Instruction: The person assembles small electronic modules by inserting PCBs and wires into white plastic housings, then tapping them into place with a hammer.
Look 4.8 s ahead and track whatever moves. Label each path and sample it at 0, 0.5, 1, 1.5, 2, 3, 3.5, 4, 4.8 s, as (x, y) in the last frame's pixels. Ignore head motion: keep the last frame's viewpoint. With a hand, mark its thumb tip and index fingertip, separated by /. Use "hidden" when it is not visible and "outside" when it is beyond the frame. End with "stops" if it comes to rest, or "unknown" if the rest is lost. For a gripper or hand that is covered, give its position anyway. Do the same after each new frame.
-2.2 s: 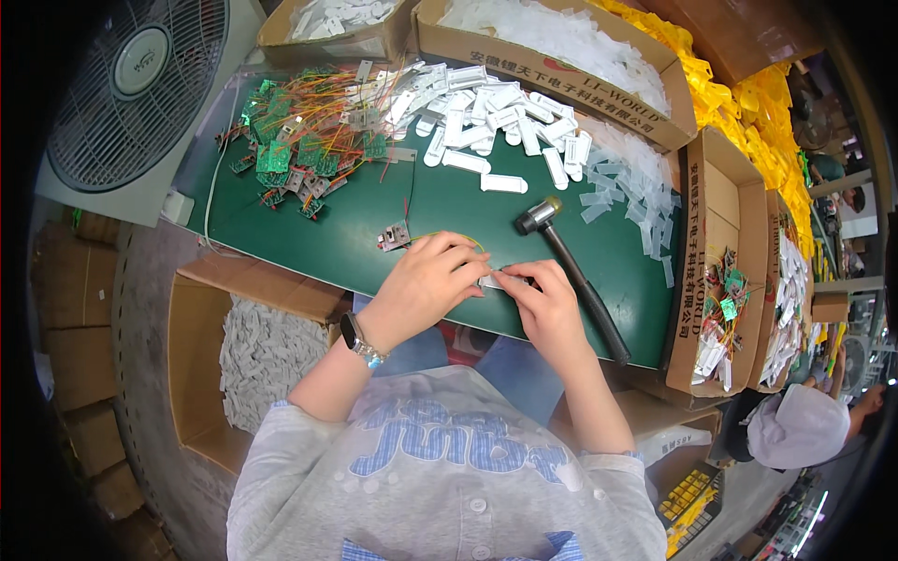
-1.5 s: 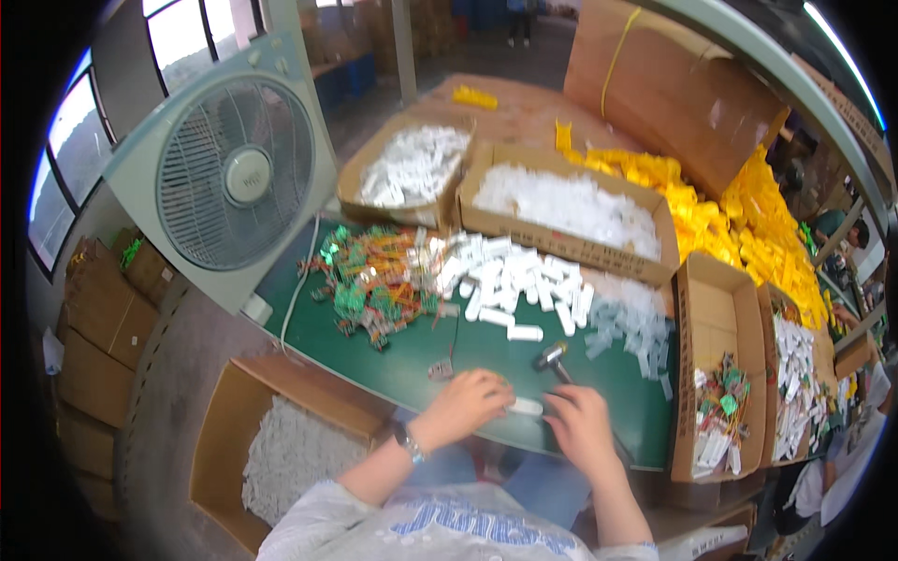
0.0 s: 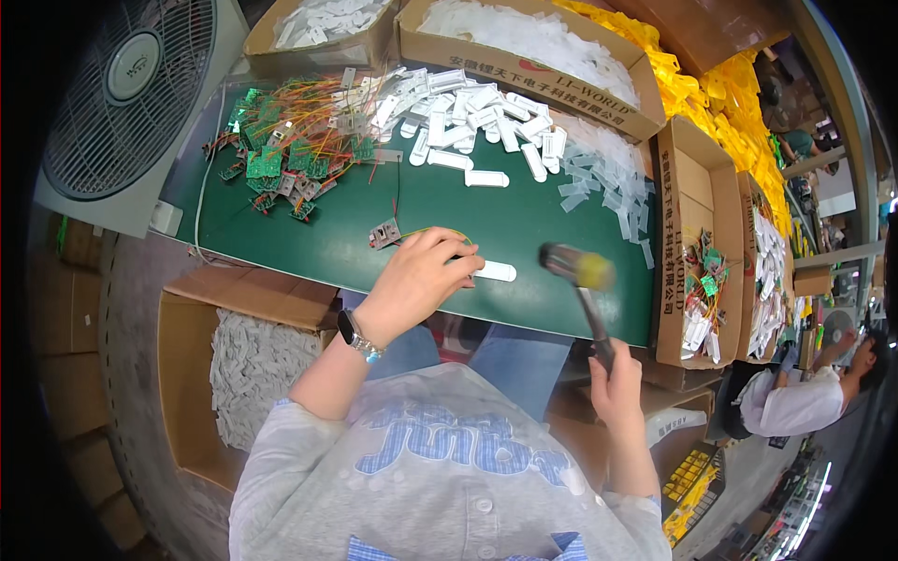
black-handled mallet: (592, 316) (542, 297) (557, 245) (577, 252) stops
white plastic housing: (492, 271) (491, 269) (481, 271) (646, 259) hidden hidden hidden hidden hidden
small circuit board with wires: (384, 234) (387, 233) (377, 236) (595, 235) hidden hidden hidden hidden hidden
white plastic housing: hidden hidden hidden hidden hidden (558, 191) (513, 254) (503, 259) (508, 273)
small circuit board with wires: hidden hidden hidden hidden hidden hidden (354, 110) (403, 124) (414, 204)
left hand: (469, 286)/(474, 268) (469, 289)/(457, 237) (457, 296)/(461, 258) (397, 255)/(404, 245) (412, 266)/(423, 253) (376, 119)/(371, 127) (360, 59)/(355, 57) (421, 77)/(428, 75) (492, 267)/(492, 256)
right hand: (587, 360)/(596, 340) (567, 354)/(575, 334) (572, 309)/(588, 276) (636, 273)/(647, 261) (589, 196)/(590, 196) (554, 194)/(563, 189) (521, 267)/(526, 262) (510, 274)/(512, 254) (517, 288)/(508, 262)

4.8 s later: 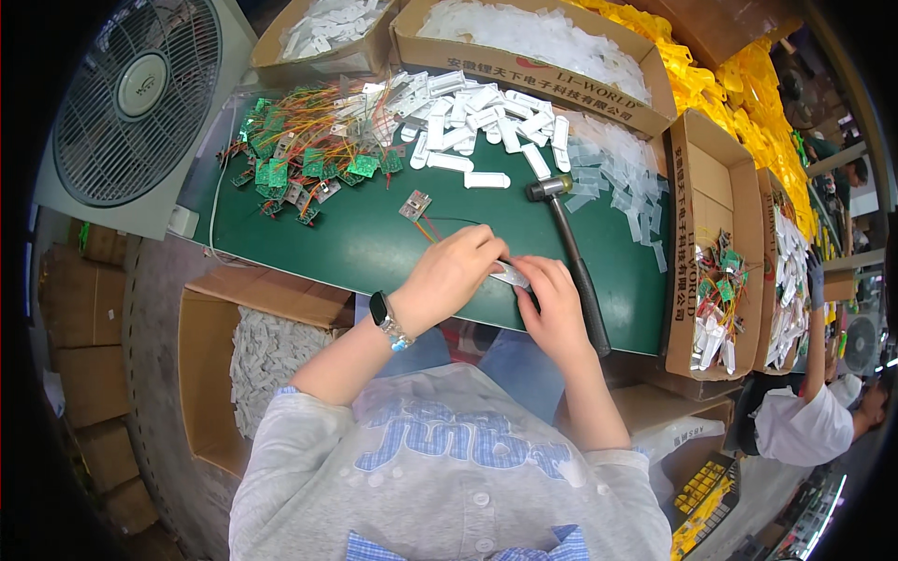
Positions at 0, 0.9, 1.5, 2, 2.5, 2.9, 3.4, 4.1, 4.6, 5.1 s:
black-handled mallet: (574, 255) (574, 255) (574, 255) (574, 255) (574, 255) (574, 255) (574, 255) (574, 255) (575, 258) (615, 305)
small circuit board with wires: (415, 206) (414, 224) (413, 229) (417, 230) stops
clear plastic cover: hidden hidden hidden (597, 191) (575, 231) (537, 278) (543, 259) (498, 278) (508, 280) (509, 279)
left hand: (495, 269)/(494, 258) (464, 292)/(470, 279) (476, 291)/(485, 270) (482, 291)/(489, 275) (480, 292)/(487, 275) (479, 292)/(490, 273) (481, 297)/(494, 262) (481, 297)/(490, 264) (482, 295)/(482, 279) (487, 291)/(489, 276)
right hand: (521, 291)/(511, 264) (522, 298)/(505, 273) (517, 300)/(499, 279) (597, 200)/(594, 189) (582, 235)/(579, 227) (548, 300)/(551, 277) (547, 289)/(546, 269) (511, 302)/(502, 281) (572, 307)/(593, 291) (605, 363)/(616, 353)

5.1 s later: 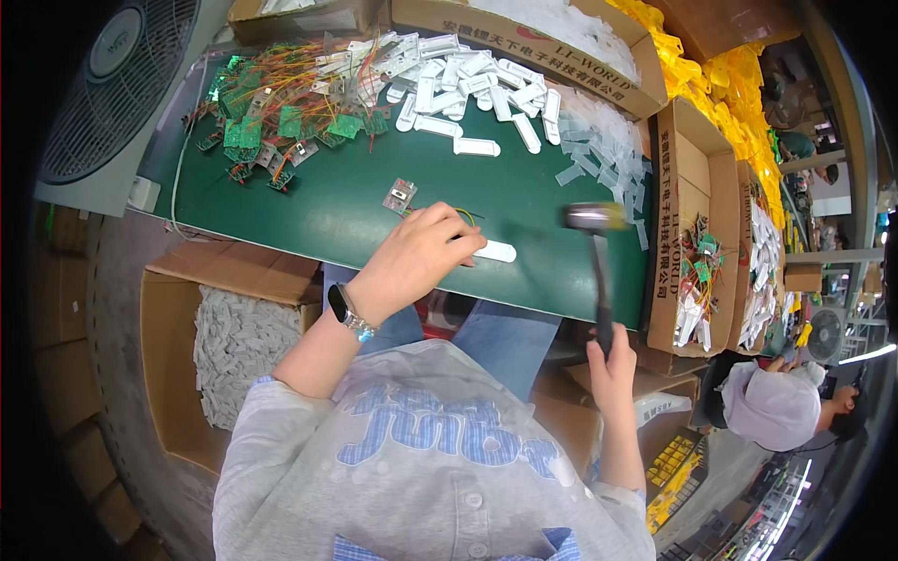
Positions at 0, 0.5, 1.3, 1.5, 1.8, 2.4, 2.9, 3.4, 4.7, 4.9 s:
black-handled mallet: (600, 280) (564, 302) (543, 228) (552, 222) stops
white plastic housing: (492, 251) (491, 251) (478, 257) (469, 245) (694, 239) hidden hidden hidden hidden hidden
small circuit board with wires: (401, 195) (399, 196) (390, 199) (403, 195) (662, 223) hidden hidden hidden hidden hidden
clear plastic cover: (494, 251) (492, 251) (480, 257) (553, 250) (694, 239) hidden hidden hidden hidden hidden
white plastic housing: (526, 133) (526, 133) (526, 133) (526, 133) (526, 133) (533, 126) (498, 191) (480, 243) stops
left hand: (470, 263)/(473, 247) (468, 266)/(472, 242) (451, 275)/(450, 241) (444, 252)/(445, 234) (403, 221)/(416, 216) (418, 237)/(434, 227) (338, 101)/(344, 91) (328, 40)/(317, 34) outside outside
right hand: (587, 338)/(597, 328) (576, 357)/(585, 347) (554, 285)/(572, 250) (473, 265)/(475, 230) (675, 252)/(703, 238) (537, 140)/(552, 142) (507, 208)/(502, 171) (484, 258)/(488, 214) stops

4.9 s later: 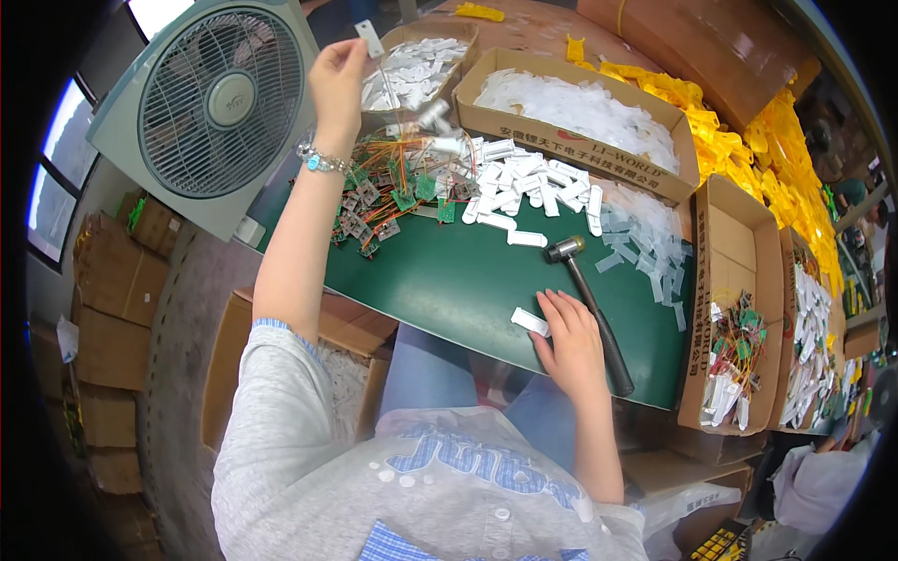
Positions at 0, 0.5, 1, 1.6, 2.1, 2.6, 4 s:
small circuit board with wires: hidden hidden hidden (397, 202) (454, 256) (449, 258) (433, 304)
left hand: (361, 41)/(364, 43) (408, 104)/(407, 97) (453, 150)/(448, 146) (393, 117)/(391, 105) (508, 332)/(528, 318) (507, 344)/(528, 323) (493, 341)/(505, 330)
right hand: (534, 334)/(541, 296) (535, 334)/(542, 299) (535, 334)/(540, 300) (542, 334)/(542, 307) (539, 337)/(547, 304) (542, 342)/(540, 314) (534, 349)/(528, 325)

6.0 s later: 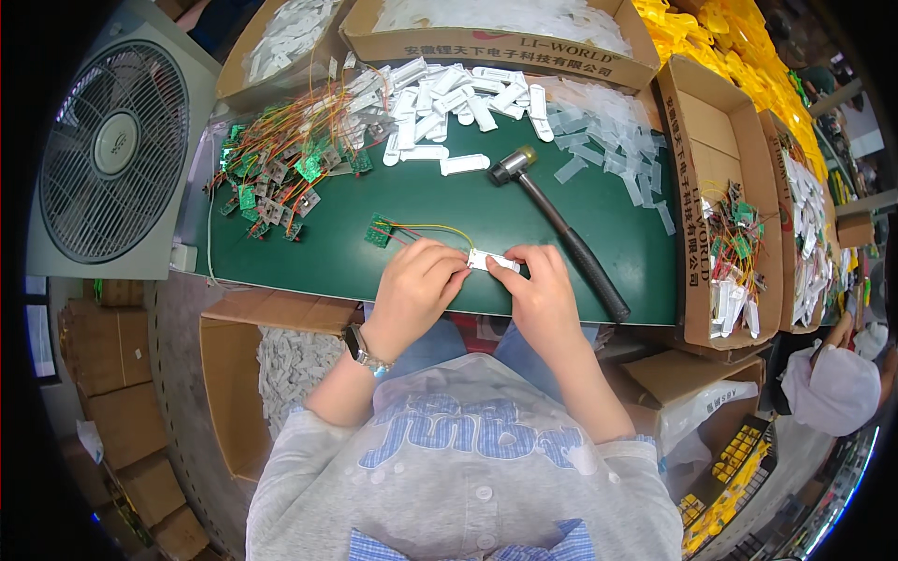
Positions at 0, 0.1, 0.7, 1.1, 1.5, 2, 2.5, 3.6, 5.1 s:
black-handled mallet: (560, 226) (560, 226) (560, 226) (560, 226) (560, 226) (560, 226) (560, 226) (560, 226) (581, 277)
small circuit board with wires: (379, 231) (379, 231) (381, 235) (385, 230) (394, 217) (396, 216) (392, 218) (390, 231) (394, 228)
clear plastic cover: hidden hidden hidden hidden hidden hidden hidden (539, 261) (500, 263)
left hand: (462, 275)/(460, 266) (462, 276)/(462, 268) (465, 273)/(465, 255) (467, 274)/(469, 253) (469, 273)/(478, 246) (470, 274)/(487, 238) (469, 274)/(478, 249) (475, 278)/(482, 246) (479, 278)/(481, 256)
right hand: (510, 287)/(491, 262) (510, 287)/(491, 262) (510, 284)/(492, 261) (511, 285)/(491, 261) (510, 284)/(492, 261) (510, 285)/(493, 262) (511, 287)/(492, 263) (564, 284)/(546, 261) (606, 328)/(620, 306)

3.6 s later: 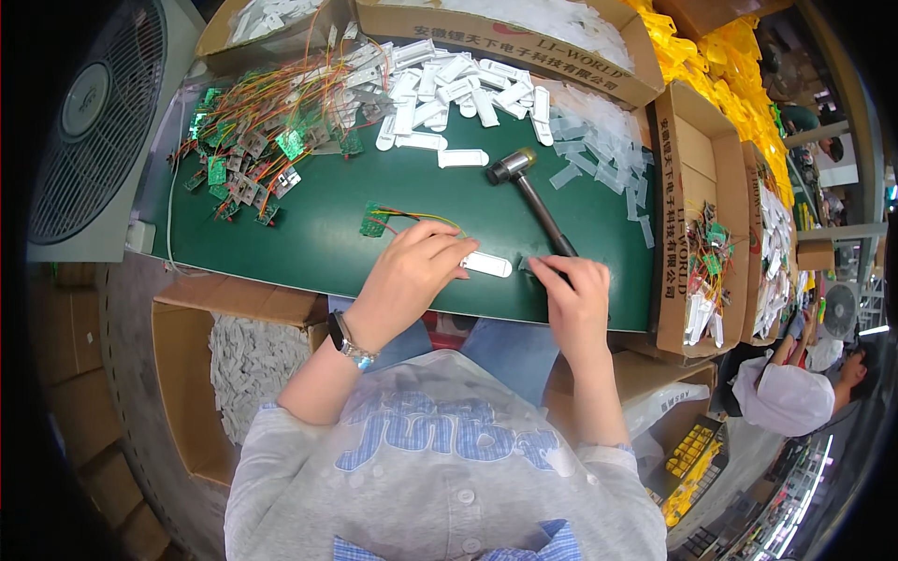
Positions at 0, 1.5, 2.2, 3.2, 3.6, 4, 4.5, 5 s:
black-handled mallet: (549, 224) (566, 282) (577, 302) (553, 243) stops
white plastic housing: (487, 264) (488, 263) (489, 261) (479, 257) (721, 238) hidden hidden hidden
small circuit board with wires: (375, 220) (379, 217) (380, 217) (377, 219) (658, 207) hidden hidden hidden
clear plastic cover: (525, 264) (489, 263) (491, 261) (479, 257) (721, 238) hidden hidden hidden
white plastic housing: hidden hidden hidden hidden hidden hidden (510, 108) (467, 245)
left hand: (460, 276)/(472, 244) (465, 276)/(470, 254) (467, 276)/(469, 243) (466, 272)/(474, 223) outside outside (185, 92)/(153, 63) (328, 25)/(323, 24)
right hand: (547, 288)/(533, 265) (584, 333)/(599, 312) (585, 349)/(596, 328) (500, 280)/(492, 249) (701, 251)/(722, 230) (582, 168)/(583, 157) (522, 122)/(520, 110) (487, 257)/(489, 248)

